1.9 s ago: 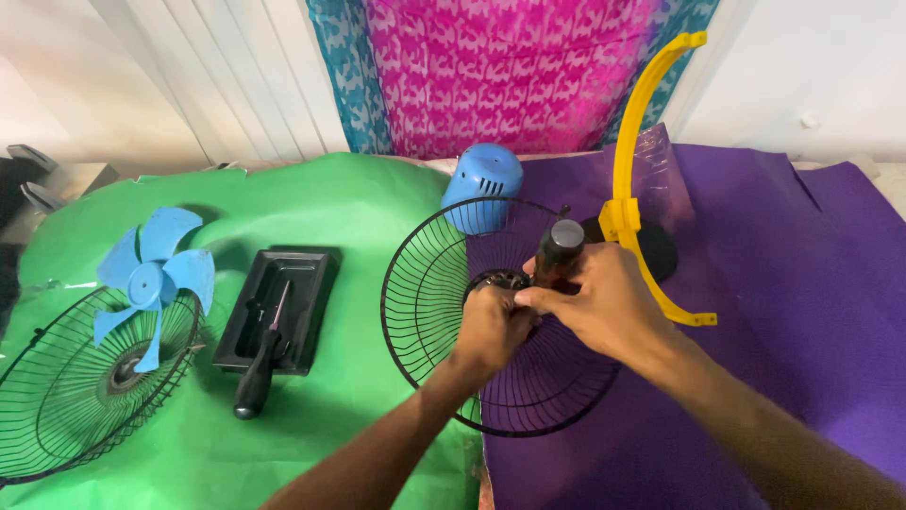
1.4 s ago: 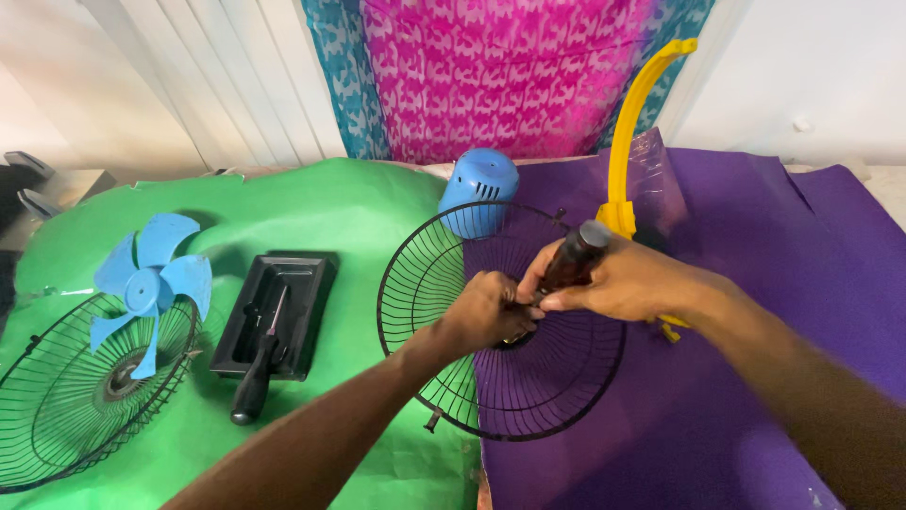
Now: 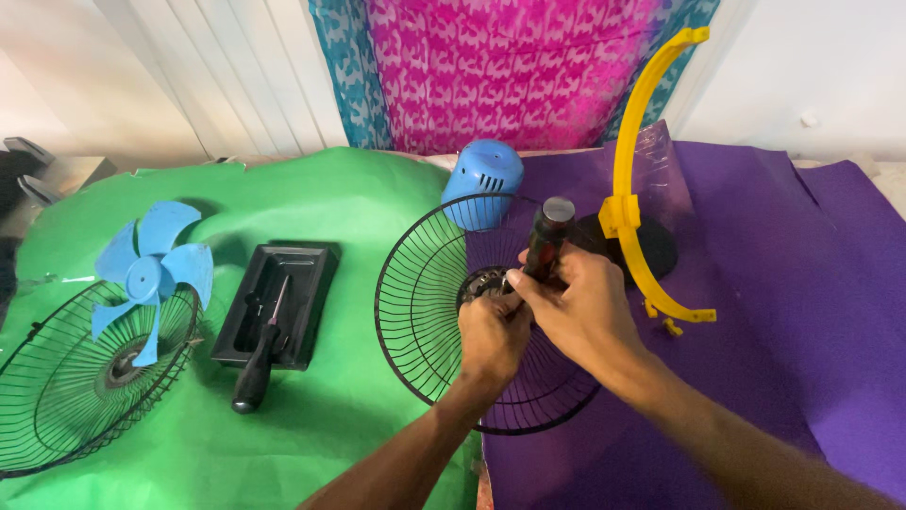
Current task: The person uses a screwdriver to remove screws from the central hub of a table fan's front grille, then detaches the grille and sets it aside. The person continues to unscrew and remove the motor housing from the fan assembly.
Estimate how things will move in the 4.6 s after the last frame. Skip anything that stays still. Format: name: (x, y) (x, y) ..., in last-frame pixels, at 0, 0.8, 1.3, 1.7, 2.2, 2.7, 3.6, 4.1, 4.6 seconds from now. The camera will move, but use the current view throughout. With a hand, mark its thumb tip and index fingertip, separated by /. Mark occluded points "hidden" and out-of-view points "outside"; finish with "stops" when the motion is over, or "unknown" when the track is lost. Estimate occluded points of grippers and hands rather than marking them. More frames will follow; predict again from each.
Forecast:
red and black handled screwdriver: (542, 249) (563, 254) (643, 250) (680, 255) (675, 270) (636, 280) (625, 310) (598, 304) (544, 260)
left hand: (525, 300)/(530, 298) (537, 298)/(531, 306) (522, 322)/(512, 299) (521, 317)/(518, 304) (523, 308)/(512, 295) (525, 309)/(519, 297) (521, 307)/(514, 296) (522, 306)/(513, 296) (520, 317)/(519, 302)
right hand: (518, 280)/(530, 268) (523, 293)/(532, 277) (575, 263)/(585, 249) (626, 245)/(631, 237) (633, 253)/(636, 246) (603, 268)/(614, 260) (624, 317)/(623, 301) (596, 333)/(599, 308) (621, 313)/(610, 292)

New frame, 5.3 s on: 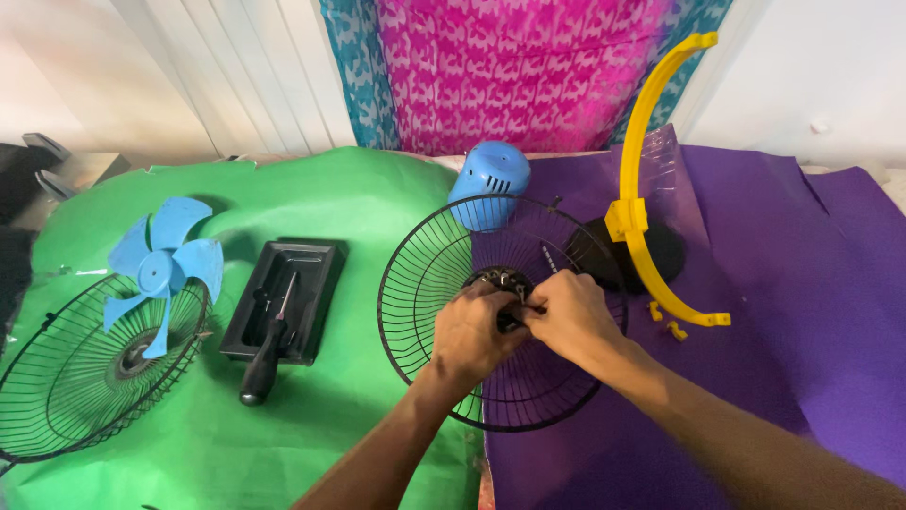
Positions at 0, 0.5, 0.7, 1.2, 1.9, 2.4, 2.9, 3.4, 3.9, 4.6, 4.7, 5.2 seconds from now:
black wire fan grille with open hub: (501, 306) (500, 308) (500, 310) (504, 308) (508, 310) (511, 313) (515, 310) stops
left hand: (525, 333)/(515, 300) (527, 337)/(516, 308) (534, 339)/(490, 295) (525, 351)/(509, 266) (523, 366)/(517, 264) (553, 333)/(488, 260) (529, 341)/(525, 253) (535, 315)/(481, 255) (534, 326)/(514, 250) (538, 322)/(499, 236) (540, 325)/(508, 234) (543, 310)/(487, 243)
right hand: (520, 312)/(526, 304) (518, 311)/(533, 310) (520, 306)/(534, 312) (515, 320)/(515, 309) (529, 302)/(531, 307) (523, 292)/(519, 288) (529, 289)/(534, 289) (507, 284)/(511, 268) (529, 278)/(525, 277) (514, 270)/(528, 266) (517, 272)/(528, 273) (507, 272)/(517, 267)

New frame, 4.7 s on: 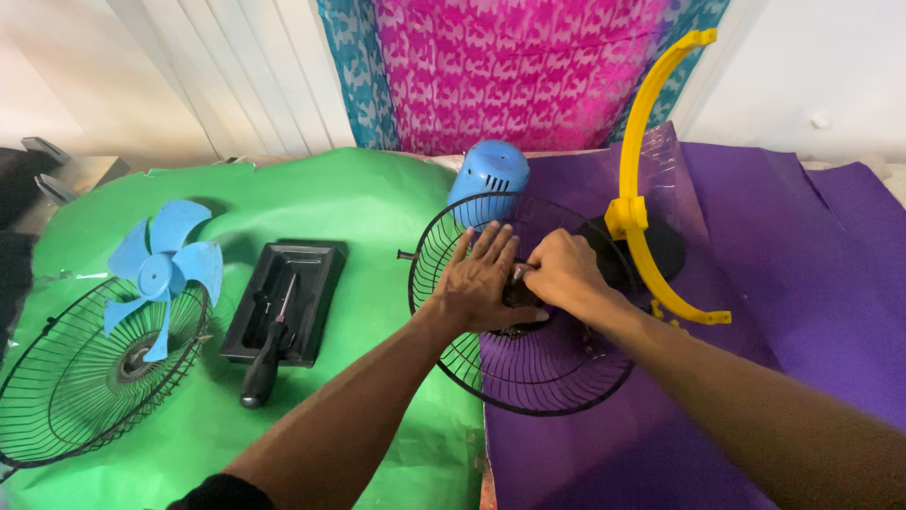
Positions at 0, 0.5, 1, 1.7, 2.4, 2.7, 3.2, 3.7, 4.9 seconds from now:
black wire fan grille with open hub: (524, 300) (522, 301) (516, 300) (521, 302) (505, 286) (505, 286) (505, 286) (505, 286) (519, 298)
round metal fan motor: (522, 296) (519, 294) (513, 295) (500, 301) stops
small metal screw: hidden hidden hidden (498, 257) (421, 251) (340, 260) hidden hidden hidden
left hand: (545, 322)/(511, 232) (547, 308)/(491, 241) (539, 307)/(477, 246) (528, 304)/(498, 230) (407, 249)/(408, 245) (331, 264)/(332, 262) (261, 266)/(259, 263) (265, 248)/(265, 244) (429, 308)/(415, 295)
right hand: (521, 270)/(532, 270) (511, 270)/(520, 265) (519, 277)/(515, 276) (509, 257)/(499, 248) (431, 252)/(428, 236) (368, 260)/(366, 246) (296, 267)/(299, 263) (298, 256)/(300, 242) (596, 300)/(617, 255)

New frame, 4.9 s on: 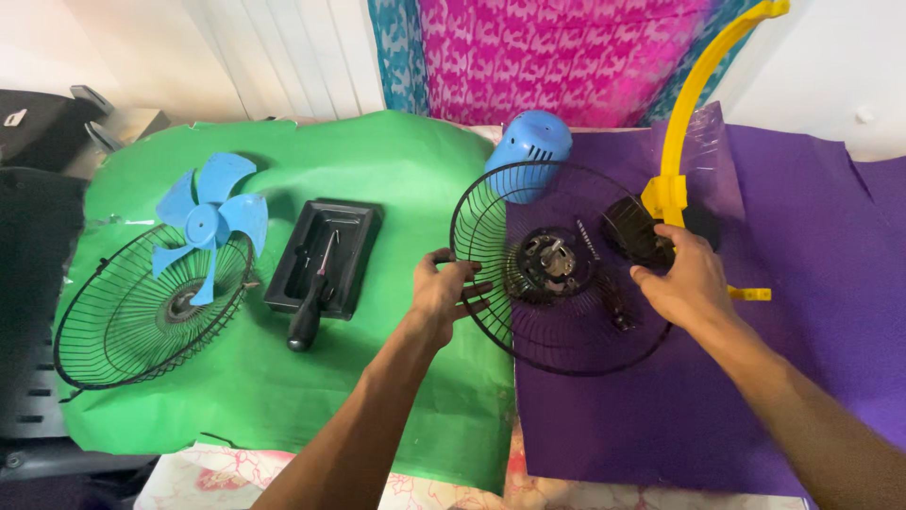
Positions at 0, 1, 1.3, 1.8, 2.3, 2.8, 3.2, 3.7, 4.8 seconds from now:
black wire fan grille with open hub: (559, 264) (555, 266) (544, 267) (545, 260) (560, 211) (495, 191) (404, 187) (338, 186) (196, 205)
left hand: (469, 268)/(452, 256) (454, 257)/(477, 271) (443, 269)/(469, 279) (439, 261)/(467, 270) (430, 215)/(473, 223) (368, 236)/(427, 243) (295, 261)/(356, 258) (284, 261)/(302, 258) (218, 262)/(214, 270)
right hand: (636, 269)/(661, 226) (658, 272)/(621, 283) (647, 263)/(617, 276) (649, 257)/(619, 270) (696, 198)/(652, 213) (608, 173)/(603, 152) (491, 235)/(482, 220) (420, 231)/(422, 214) (338, 219)/(345, 204)

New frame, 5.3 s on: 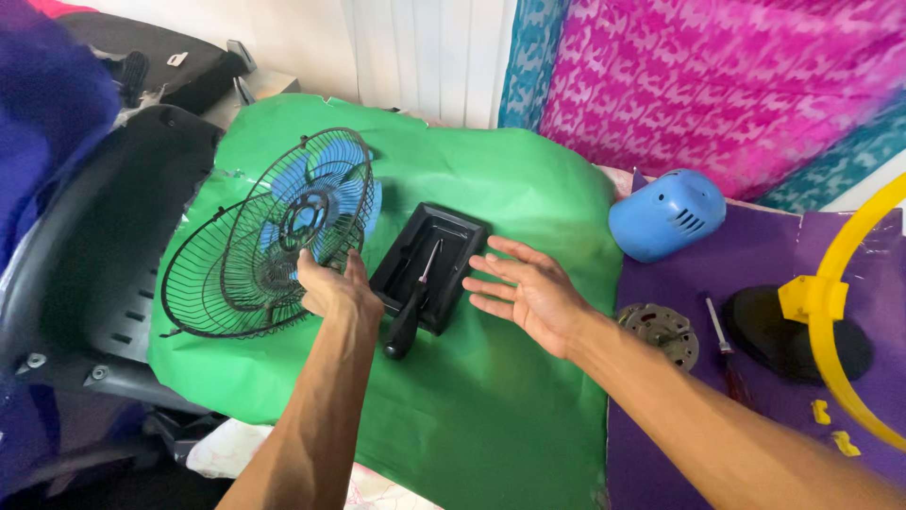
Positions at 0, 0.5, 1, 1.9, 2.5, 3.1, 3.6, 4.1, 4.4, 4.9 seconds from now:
round metal fan motor: (657, 339) (657, 339) (657, 339) (685, 364) (703, 380) (710, 409) (707, 408) (704, 409) (710, 411) (714, 415)
left hand: (302, 254)/(321, 270) (422, 241)/(375, 245) (544, 270)/(512, 248) (749, 421)/(700, 330) (711, 418)/(735, 350) (750, 400)/(752, 374) (753, 392)/(749, 375) (738, 391)/(737, 385) (746, 392)/(743, 380) (757, 396)/(753, 371)
right hand: (494, 259)/(490, 240) (554, 268)/(546, 245) (666, 288)/(660, 261) (734, 344)/(730, 343) (763, 357)/(755, 358) (753, 385)/(742, 369) (755, 379)/(765, 378) (742, 359)/(769, 377) (749, 373)/(764, 383) (763, 378)/(760, 368)

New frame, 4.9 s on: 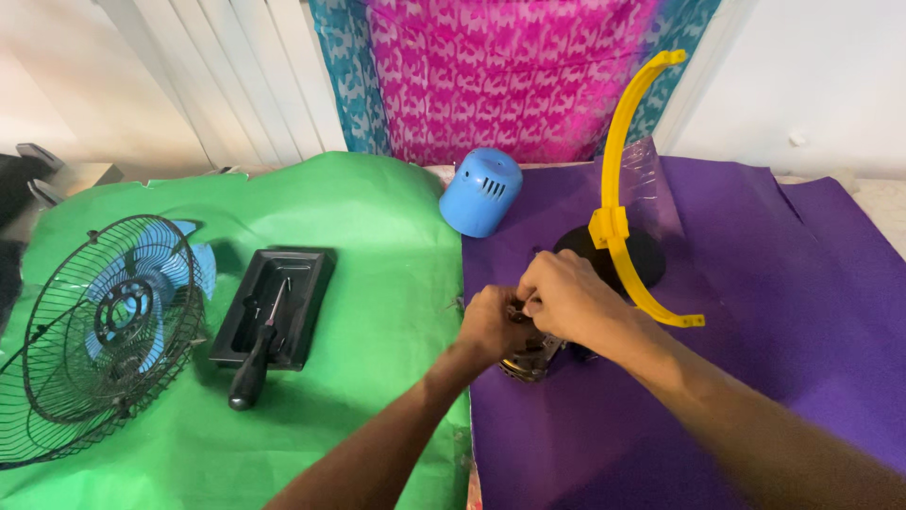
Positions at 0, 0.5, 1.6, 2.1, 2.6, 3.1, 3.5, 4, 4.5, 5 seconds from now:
round metal fan motor: (529, 350) (532, 350) (543, 350) (549, 352) (550, 355) (547, 342) (548, 341) (543, 345) (547, 338) (541, 324)
left hand: (540, 322)/(535, 302) (542, 322)/(547, 307) (549, 325)/(550, 310) (549, 339)/(555, 335) (555, 339)/(556, 325) (552, 315)/(561, 296) (558, 308)/(555, 296) (547, 319)/(558, 310) (547, 314)/(547, 308) (544, 301)/(549, 289)
right hand: (526, 306)/(524, 298) (539, 310)/(556, 310) (538, 308)/(540, 304) (548, 309)/(564, 303) (549, 320)/(561, 315) (547, 376)/(542, 293) (532, 353)/(553, 298) (558, 383)/(538, 341) (543, 367)/(558, 325) (528, 361)/(534, 292)

